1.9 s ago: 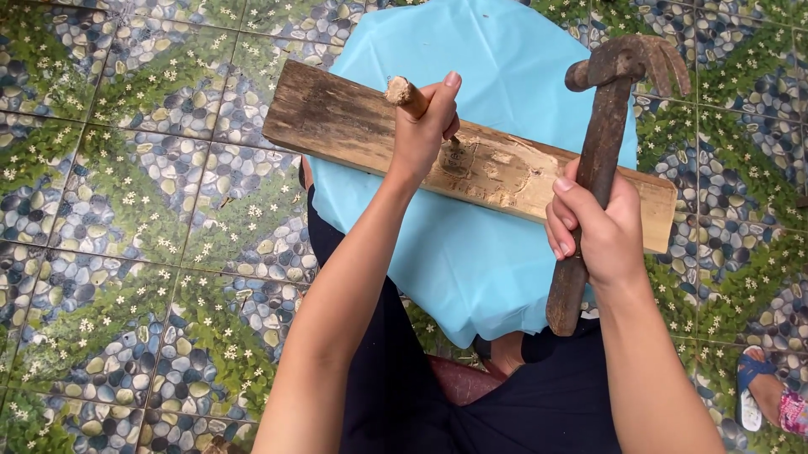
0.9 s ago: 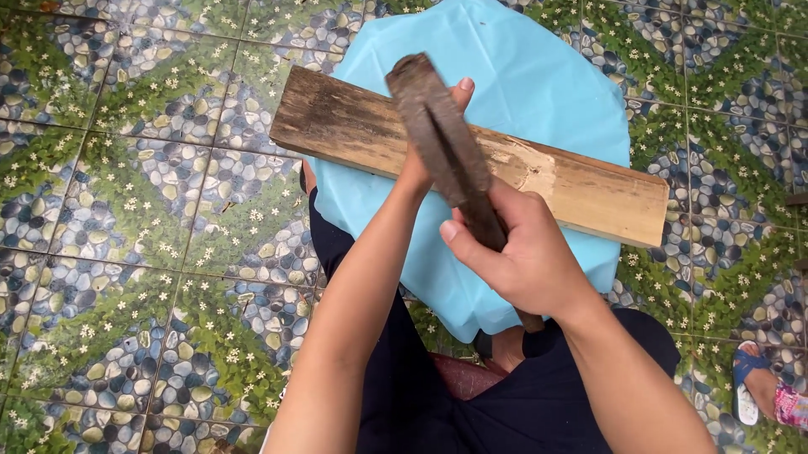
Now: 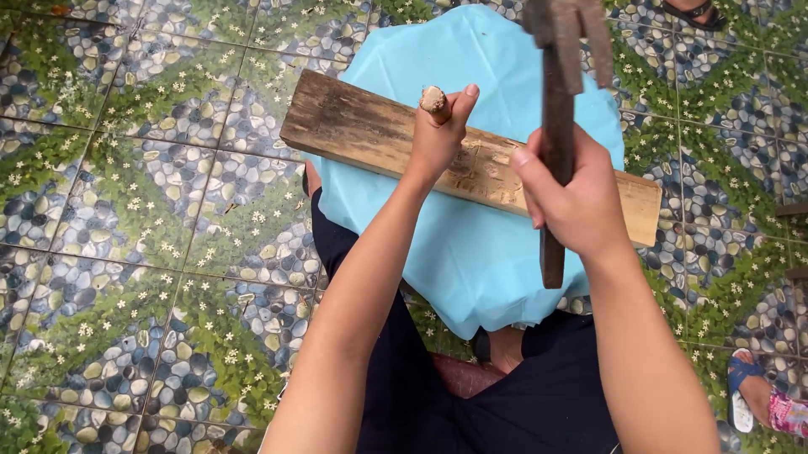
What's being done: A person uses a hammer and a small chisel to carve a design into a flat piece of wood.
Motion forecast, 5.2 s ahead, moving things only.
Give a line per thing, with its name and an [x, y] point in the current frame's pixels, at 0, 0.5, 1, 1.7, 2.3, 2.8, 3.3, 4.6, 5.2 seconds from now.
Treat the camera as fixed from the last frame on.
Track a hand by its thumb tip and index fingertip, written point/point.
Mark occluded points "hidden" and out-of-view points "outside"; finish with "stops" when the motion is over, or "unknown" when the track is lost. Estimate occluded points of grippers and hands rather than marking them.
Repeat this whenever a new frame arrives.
claw hammer with dark wooden handle: [558, 126] [562, 173] [567, 173] [565, 171] [577, 169] [587, 136] [572, 133] [580, 161] [577, 165]
small chisel with wooden handle: [439, 116] [419, 178] [434, 127] [452, 97] [461, 101] [491, 102] [475, 104] [457, 164] [462, 113]
left hand: [472, 85]/[458, 133] [446, 144]/[454, 177] [467, 96]/[456, 149] [479, 71]/[465, 117] [484, 75]/[470, 119] [518, 90]/[496, 125] [500, 90]/[481, 127] [487, 129]/[467, 174] [479, 105]/[494, 84]
right hand: [517, 152]/[525, 169] [538, 177]/[543, 184] [542, 177]/[546, 182] [541, 177]/[546, 177] [546, 185]/[549, 192] [547, 177]/[553, 187] [537, 172]/[543, 181] [559, 159]/[561, 166] [554, 166]/[554, 169]

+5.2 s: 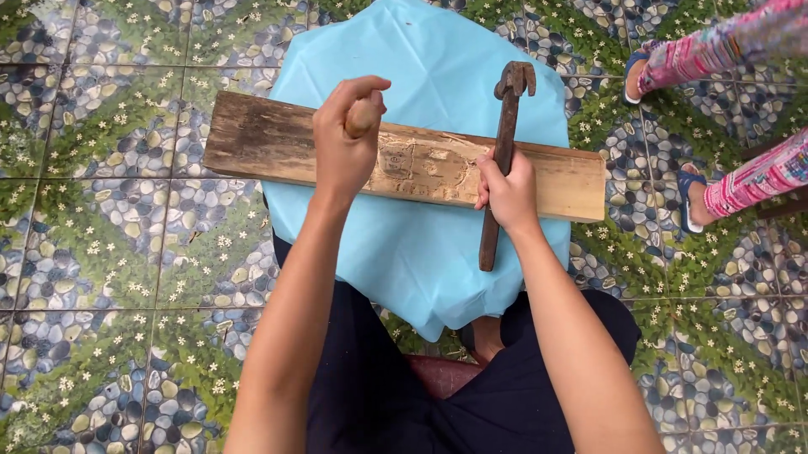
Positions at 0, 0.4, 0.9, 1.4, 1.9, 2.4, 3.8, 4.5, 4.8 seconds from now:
claw hammer with dark wooden handle: [504, 154] [501, 156] [490, 159] [488, 161] [488, 159] [485, 157] [508, 155] stops
small chisel with wooden handle: [362, 124] [382, 136] [363, 130] [335, 121] [342, 130] [345, 132] [351, 98] [377, 133] [382, 131]
left hand: [379, 111]/[388, 89] [390, 145]/[396, 132] [381, 149]/[375, 137] [345, 122]/[338, 113] [374, 155]/[360, 130] [361, 147]/[353, 135] [367, 101]/[365, 103] [390, 147]/[397, 137] [397, 143]/[394, 134]

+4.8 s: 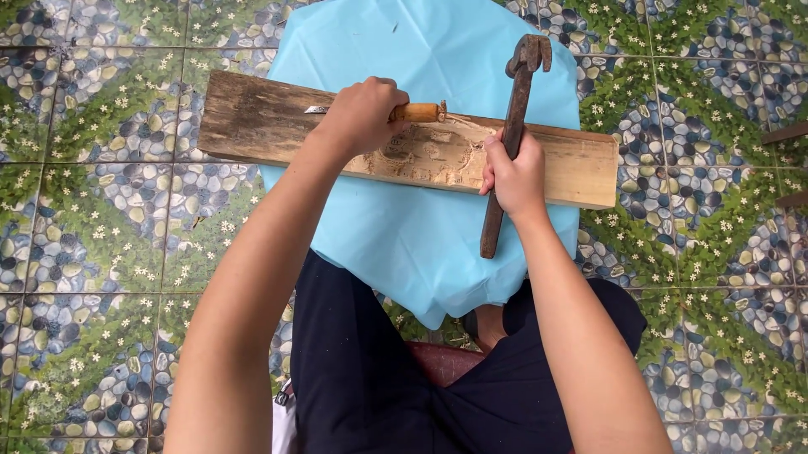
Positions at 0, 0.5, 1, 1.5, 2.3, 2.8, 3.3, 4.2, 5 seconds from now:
small chisel with wooden handle: [381, 112] [372, 82] [375, 99] [390, 103] [369, 51] [355, 57] [334, 72] [333, 76] [353, 83]
left hand: [397, 125]/[394, 116] [392, 84]/[377, 85] [396, 123]/[390, 103] [390, 112]/[392, 106] [389, 21]/[397, 32] [371, 22]/[369, 30] [346, 33]/[352, 48] [335, 37]/[340, 54] [366, 37]/[382, 51]

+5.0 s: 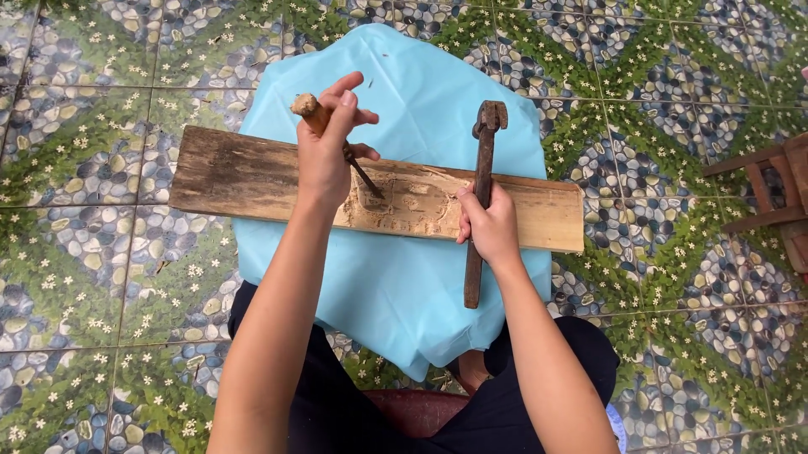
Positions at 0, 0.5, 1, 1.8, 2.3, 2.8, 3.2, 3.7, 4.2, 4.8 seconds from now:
claw hammer with dark wooden handle: [482, 192] [486, 186] [485, 187] [485, 189] [457, 191] [364, 221] [378, 216] [389, 219] [484, 166] [486, 164]
small chisel with wooden handle: [335, 139] [325, 125] [325, 139] [331, 145] [332, 154] [326, 143] [323, 146] [329, 145] [323, 190] [354, 188]
left hand: [348, 96]/[363, 107] [329, 75]/[328, 120] [336, 95]/[326, 134] [357, 115]/[331, 145] [362, 120]/[340, 161] [359, 130]/[354, 135] [362, 133]/[357, 152] [358, 127]/[354, 142] [362, 162]/[337, 202] [377, 148]/[357, 194]
right hand: [462, 191]/[464, 196] [465, 187]/[468, 191] [465, 187]/[468, 190] [465, 187]/[468, 191] [431, 214]/[440, 225] [349, 284]/[359, 288] [368, 257]/[379, 263] [373, 250]/[385, 260] [464, 162]/[470, 174] [466, 168]/[468, 175]

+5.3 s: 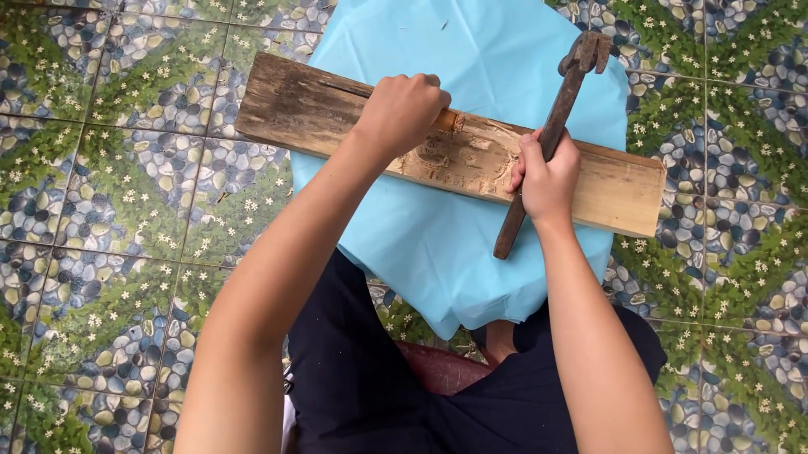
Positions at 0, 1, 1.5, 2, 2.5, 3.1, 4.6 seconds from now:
small chisel with wooden handle: [404, 108] [414, 98] [419, 99] [395, 100] [393, 104] [384, 103] [400, 64]
left hand: [433, 115]/[432, 110] [434, 116]/[426, 114] [443, 128]/[439, 103] [442, 118]/[421, 99] [421, 116]/[421, 101] [401, 109]/[400, 106] [437, 23]/[412, 75]

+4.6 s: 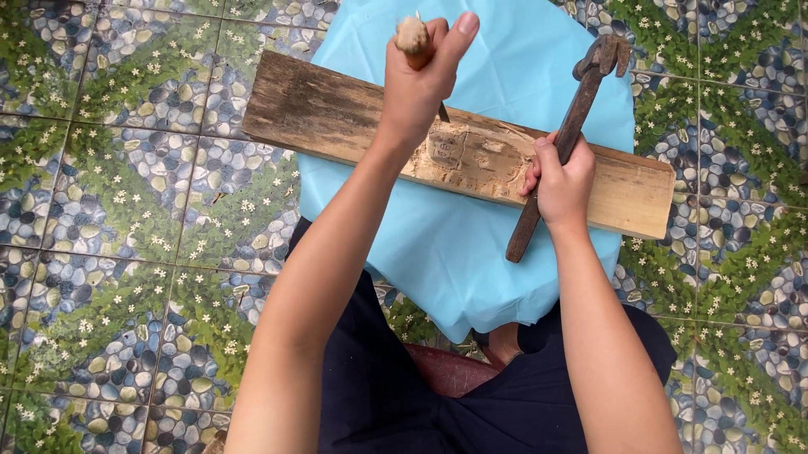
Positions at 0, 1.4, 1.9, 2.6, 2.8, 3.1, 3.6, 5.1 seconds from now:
claw hammer with dark wooden handle: [567, 136] [509, 162] [517, 160] [571, 144] stops
small chisel with wooden handle: [424, 67] [458, 82] [471, 80] [437, 165] [406, 168] [388, 112] [432, 100] [417, 100]
left hand: [466, 26]/[435, 78] [488, 70]/[464, 106] [501, 68]/[476, 103] [474, 135]/[435, 171] [432, 141]/[416, 181] [408, 76]/[403, 124] [479, 80]/[442, 120] [442, 121]/[444, 104]
right hand: [544, 142]/[545, 144] [473, 180]/[499, 234] [484, 177]/[502, 214] [548, 133]/[551, 145] [547, 136]/[550, 144] [544, 140]/[545, 146] stops

